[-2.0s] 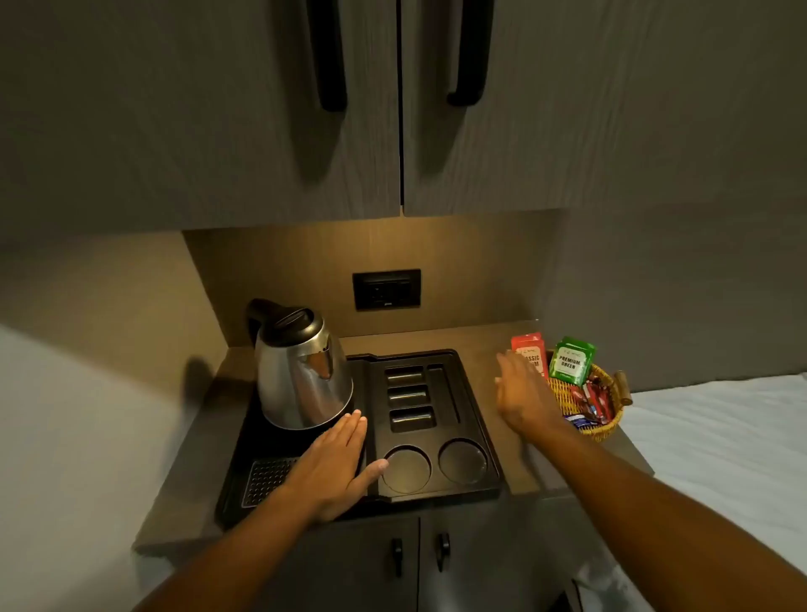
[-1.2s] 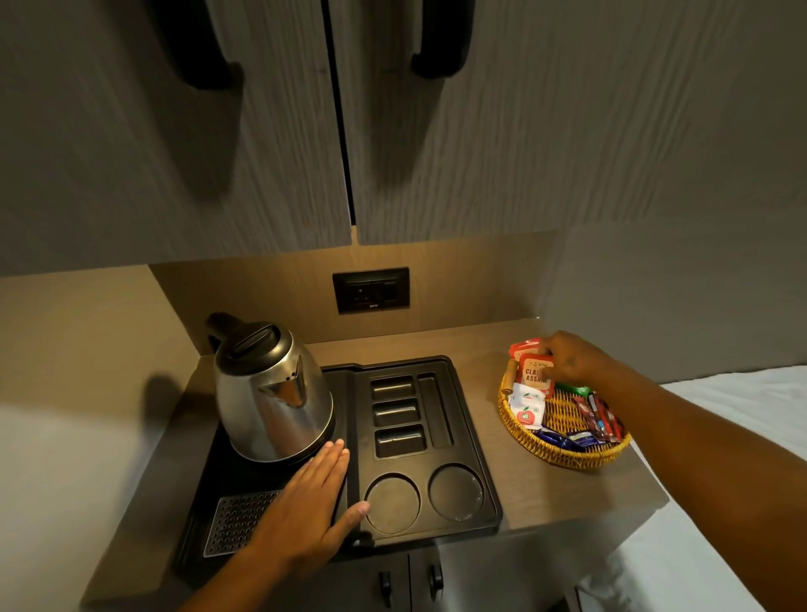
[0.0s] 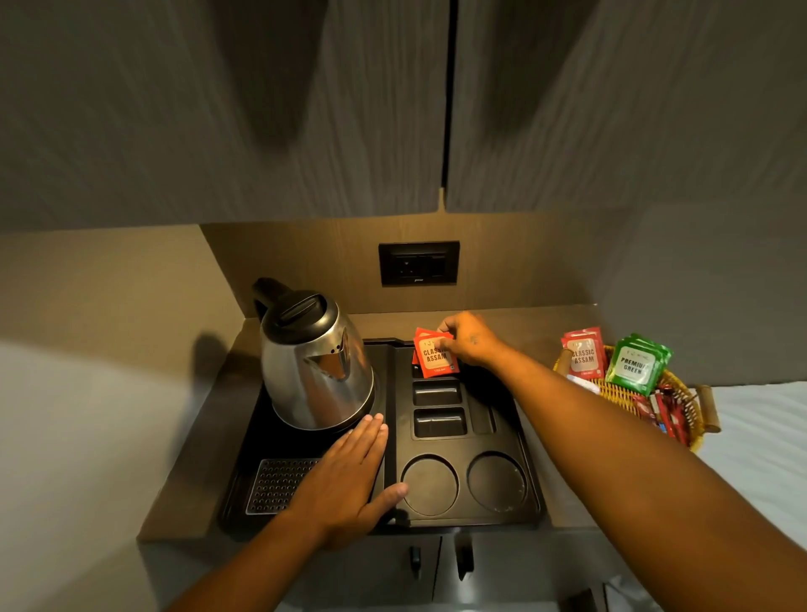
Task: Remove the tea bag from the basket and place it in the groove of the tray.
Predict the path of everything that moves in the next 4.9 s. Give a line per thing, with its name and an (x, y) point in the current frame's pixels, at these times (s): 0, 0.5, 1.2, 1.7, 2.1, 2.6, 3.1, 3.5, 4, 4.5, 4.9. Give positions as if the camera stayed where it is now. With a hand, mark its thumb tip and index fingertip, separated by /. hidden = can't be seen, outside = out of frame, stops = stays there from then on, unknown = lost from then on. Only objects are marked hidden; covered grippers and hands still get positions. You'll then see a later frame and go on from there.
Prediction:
green Premium Green tea bags: (634, 367) (634, 367) (634, 367) (640, 364) (639, 351) (459, 369) (446, 376) (437, 377) stops
white sachets with red logo: (583, 384) (583, 384) (583, 384) (583, 384) (583, 384) (583, 384) (583, 384) (576, 395) (544, 365) (432, 417) (434, 419)
right hand: (435, 342)/(436, 341) (435, 359)/(441, 342) (623, 374)/(651, 342) (630, 371)/(657, 351) (633, 341)/(640, 335) (457, 359)/(455, 355) (452, 372)/(452, 343) (576, 401)/(582, 378) (551, 358)/(549, 361) (434, 404)/(436, 390) (468, 375)/(465, 381)

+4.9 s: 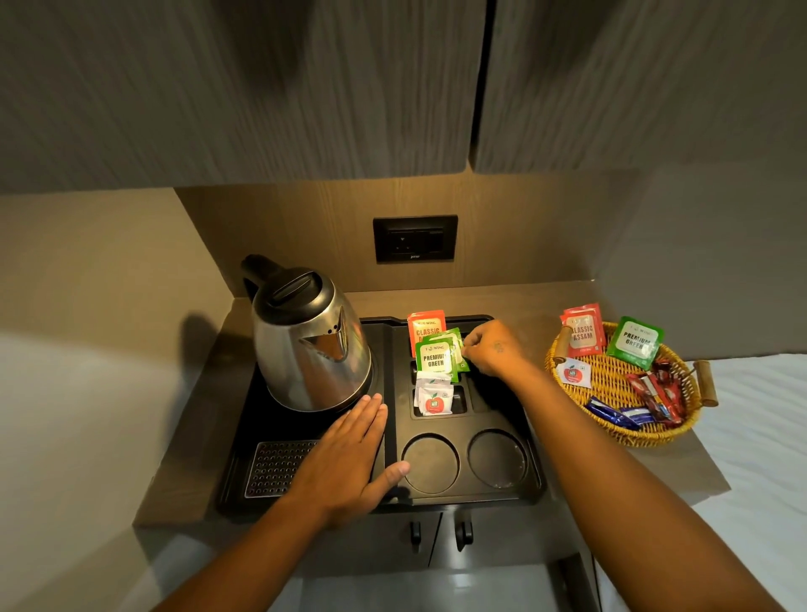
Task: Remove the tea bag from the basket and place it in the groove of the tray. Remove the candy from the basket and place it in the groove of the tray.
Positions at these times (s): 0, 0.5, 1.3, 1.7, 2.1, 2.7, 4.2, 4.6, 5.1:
blue candy sachets: (610, 413) (610, 413) (604, 409) (600, 408) (595, 370) (477, 349) stops
red candy sticks: (654, 395) (654, 395) (654, 395) (654, 395) (654, 395) (654, 395) (579, 330) (480, 370) (472, 371)
right hand: (468, 353)/(464, 359) (450, 365)/(453, 370) (606, 425)/(601, 407) (599, 413)/(588, 399) (590, 375)/(592, 375) (469, 338)/(485, 336) (568, 336)/(569, 347) (478, 368)/(491, 367) (459, 383)/(484, 383)

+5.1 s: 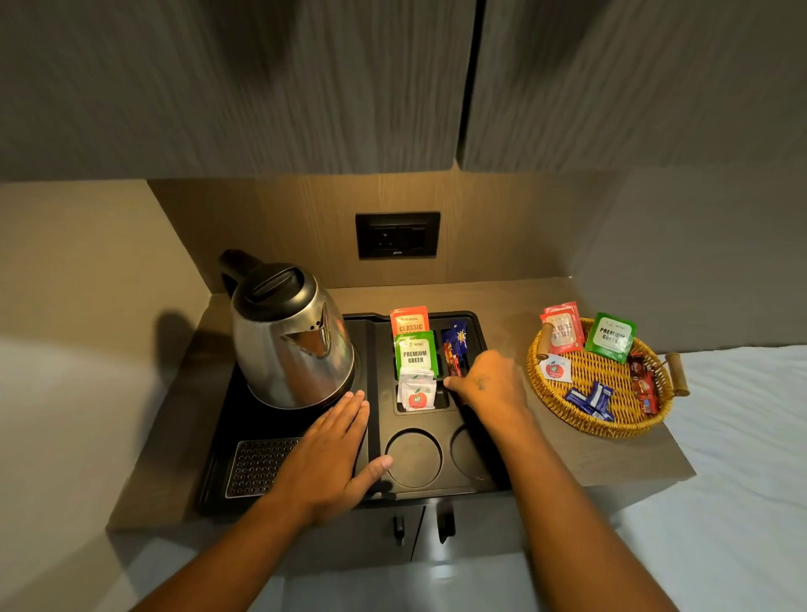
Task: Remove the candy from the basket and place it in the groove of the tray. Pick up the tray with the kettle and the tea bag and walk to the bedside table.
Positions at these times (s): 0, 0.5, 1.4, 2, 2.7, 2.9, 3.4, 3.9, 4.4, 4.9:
red Classic Assam tea bags: (410, 322) (410, 322) (519, 319) outside hidden hidden hidden outside outside outside
green Premium Green tea bags: (416, 355) (416, 355) (529, 369) outside hidden hidden hidden outside outside outside
white sachets with red logo: (417, 392) (417, 392) (525, 417) outside hidden hidden outside outside outside outside
blue candy sachets: (455, 343) (455, 343) (579, 348) outside hidden hidden hidden outside outside outside
red candy sticks: (454, 366) (459, 379) (589, 408) outside hidden hidden hidden outside outside outside
black compartment tray: (367, 414) (366, 411) (456, 453) outside hidden hidden outside outside outside outside
steel kettle with black lid: (290, 337) (290, 337) (368, 318) outside hidden hidden outside outside outside outside
left hand: (390, 452)/(371, 391) (241, 405)/(228, 417) (289, 379)/(292, 399) outside unknown
right hand: (441, 377)/(466, 377) (482, 365)/(489, 381) (649, 407)/(640, 415) unknown

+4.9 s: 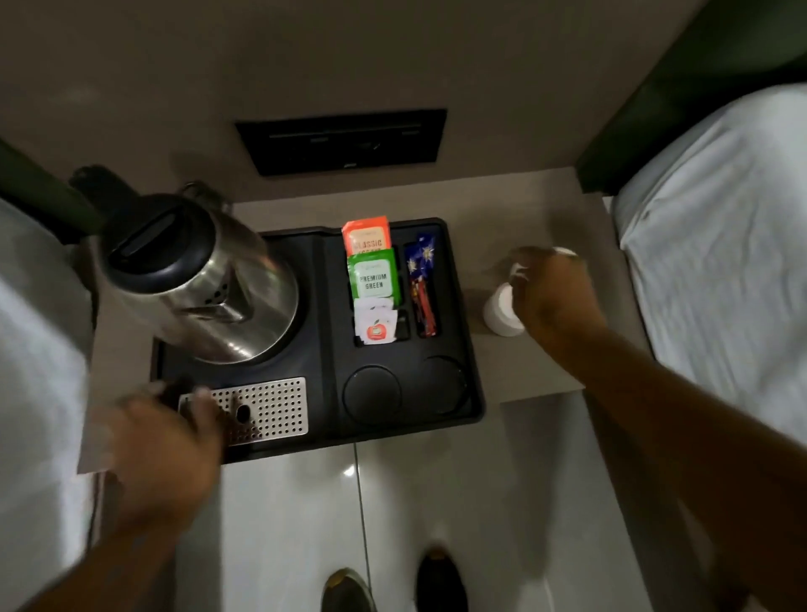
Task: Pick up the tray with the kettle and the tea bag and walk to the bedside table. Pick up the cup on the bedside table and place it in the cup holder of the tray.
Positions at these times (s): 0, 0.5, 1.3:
small white cup: (556, 259) (540, 268) (435, 381)
small white cup: (506, 310) (530, 308) (372, 389)
left hand: (228, 398)/(196, 407) (534, 336)/(519, 282) (384, 420)/(366, 356)
right hand: (526, 282)/(524, 257) (549, 299)/(540, 245) (427, 414)/(434, 348)

